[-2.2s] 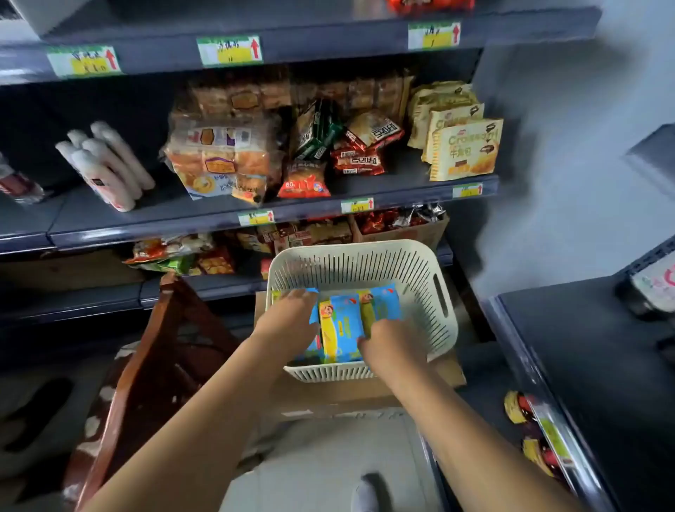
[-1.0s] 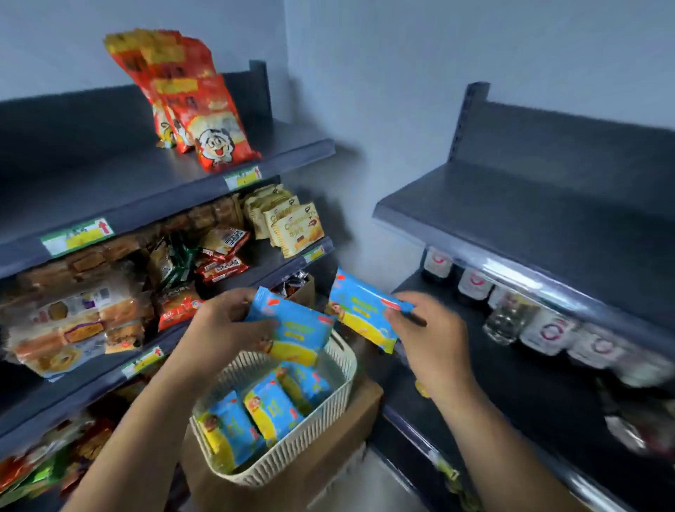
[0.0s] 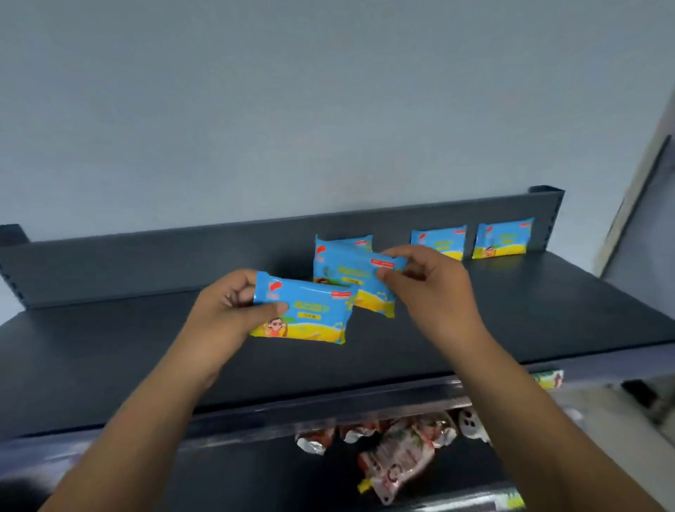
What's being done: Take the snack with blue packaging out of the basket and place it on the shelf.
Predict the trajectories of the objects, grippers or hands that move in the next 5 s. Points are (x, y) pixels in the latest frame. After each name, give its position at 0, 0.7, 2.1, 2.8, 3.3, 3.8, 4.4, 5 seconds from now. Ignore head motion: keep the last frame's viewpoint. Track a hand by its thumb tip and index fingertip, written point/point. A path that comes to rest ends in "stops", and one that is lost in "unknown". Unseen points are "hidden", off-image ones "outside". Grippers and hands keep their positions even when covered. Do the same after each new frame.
blue and yellow snack packet: (303, 309) (357, 258) (341, 231) stops
blue and yellow snack packet: (356, 278) (415, 245) (344, 264) (344, 264) (335, 260) stops
left hand: (282, 310)/(278, 292) (338, 273)/(329, 265) (329, 263)/(323, 258) (325, 255)/(313, 253) (275, 262)/(252, 257) outside outside outside
right hand: (382, 270)/(382, 259) (431, 237)/(431, 227) (360, 259)/(373, 243) (361, 252)/(380, 253) (291, 255)/(302, 237) outside/(9, 312) outside outside

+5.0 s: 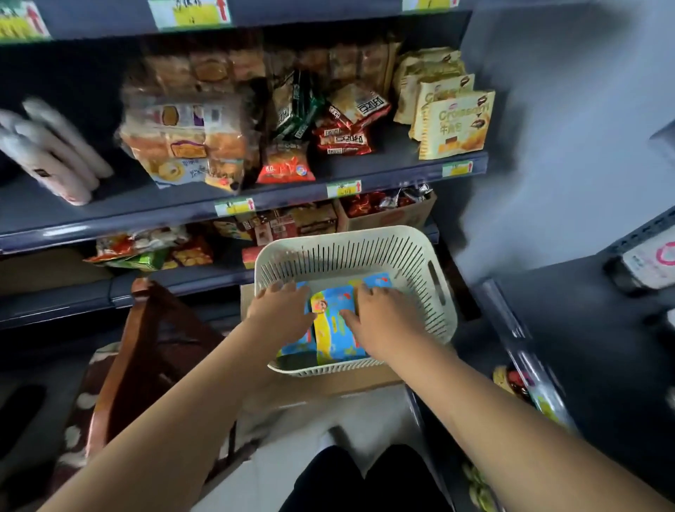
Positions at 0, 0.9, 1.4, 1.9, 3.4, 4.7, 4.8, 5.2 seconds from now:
blue and yellow snack packet: (296, 327) (297, 307) (411, 203) outside hidden hidden hidden hidden
blue and yellow snack packet: (336, 324) (350, 307) (510, 195) outside hidden outside outside outside
left hand: (315, 313)/(306, 288) (300, 289)/(300, 273) (391, 190)/(395, 166) outside unknown
right hand: (344, 308)/(365, 291) (365, 299)/(369, 291) (587, 207)/(587, 186) unknown

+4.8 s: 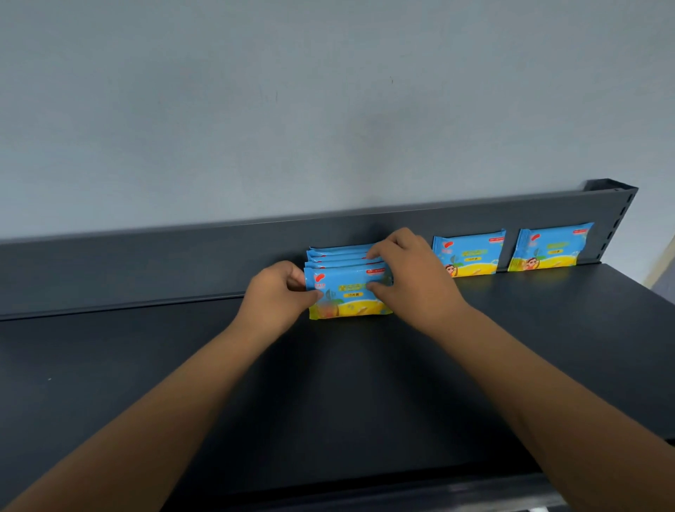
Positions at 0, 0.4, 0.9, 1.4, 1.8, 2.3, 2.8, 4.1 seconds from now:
blue and yellow snack packet: (349, 291) (347, 292) (348, 273) stops
left hand: (317, 295)/(308, 290) (327, 291)/(306, 272) (277, 288)/(247, 278) outside outside unknown
right hand: (370, 285)/(371, 255) (364, 286)/(369, 248) (280, 278)/(289, 252) outside outside outside outside outside

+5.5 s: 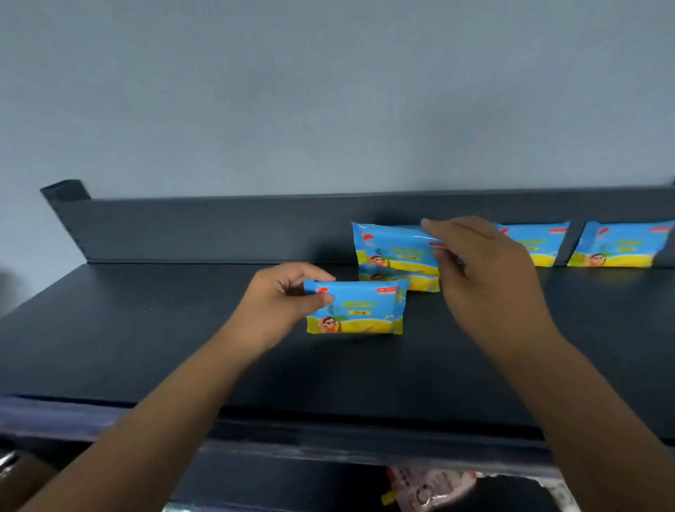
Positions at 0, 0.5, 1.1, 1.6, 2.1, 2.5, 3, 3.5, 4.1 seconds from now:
blue and yellow snack packet: (355, 307) (402, 274) (391, 255) (398, 254) stops
blue and yellow snack packet: (399, 249) (467, 237) (413, 284) (398, 283) (397, 281) (395, 280) (381, 271) stops
left hand: (325, 301)/(330, 286) (375, 266)/(378, 250) (366, 265)/(371, 245) (377, 282)/(373, 239) (381, 296)/(373, 238) (388, 283)/(372, 234) (340, 260)/(317, 235) (37, 401)/(11, 366) outside
right hand: (446, 253)/(430, 222) (515, 238)/(497, 209) (445, 266)/(431, 255) (424, 271)/(423, 250) (421, 295)/(421, 235) (409, 286)/(419, 228) (363, 255)/(366, 222) (44, 385)/(76, 316) outside

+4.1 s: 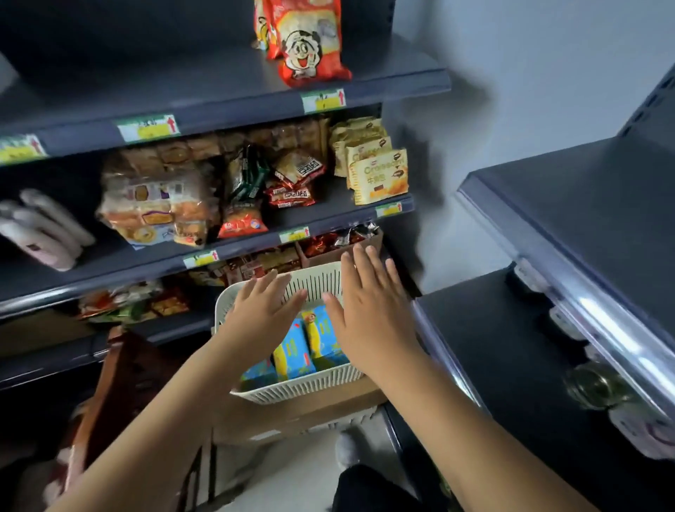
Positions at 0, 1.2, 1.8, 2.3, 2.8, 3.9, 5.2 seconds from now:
blue and yellow snack packet: (258, 371) (253, 326) (285, 238) outside hidden hidden hidden
blue and yellow snack packet: (323, 331) (289, 297) (351, 207) outside hidden hidden hidden
left hand: (305, 291)/(289, 274) (249, 318)/(245, 306) (271, 230)/(266, 220) (602, 231)/(590, 197) unknown
right hand: (327, 287)/(348, 248) (297, 304)/(301, 292) (384, 218)/(377, 191) outside unknown

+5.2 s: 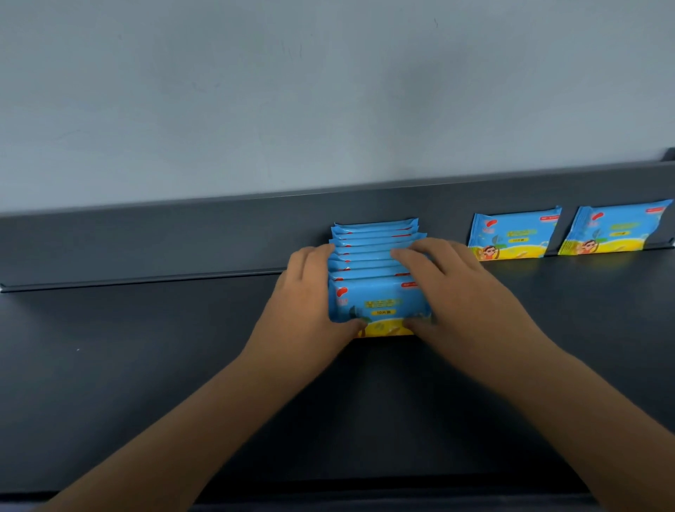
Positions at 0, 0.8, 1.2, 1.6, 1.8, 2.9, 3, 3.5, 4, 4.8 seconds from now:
blue and yellow snack packet: (373, 276) hidden hidden hidden hidden hidden hidden hidden hidden (335, 283)
blue and yellow snack packet: (380, 306) (362, 305) stops
blue and yellow snack packet: outside outside outside outside outside outside outside outside (238, 357) (363, 324)
blue and yellow snack packet: outside outside outside outside outside outside outside outside (272, 278) (414, 289)
left hand: (366, 324)/(339, 243) outside outside outside outside outside outside outside (214, 367)/(196, 348) (345, 317)/(317, 311)
right hand: (406, 329)/(400, 254) outside/(4, 372) outside outside outside outside outside outside (305, 297)/(291, 256) (444, 301)/(446, 275)

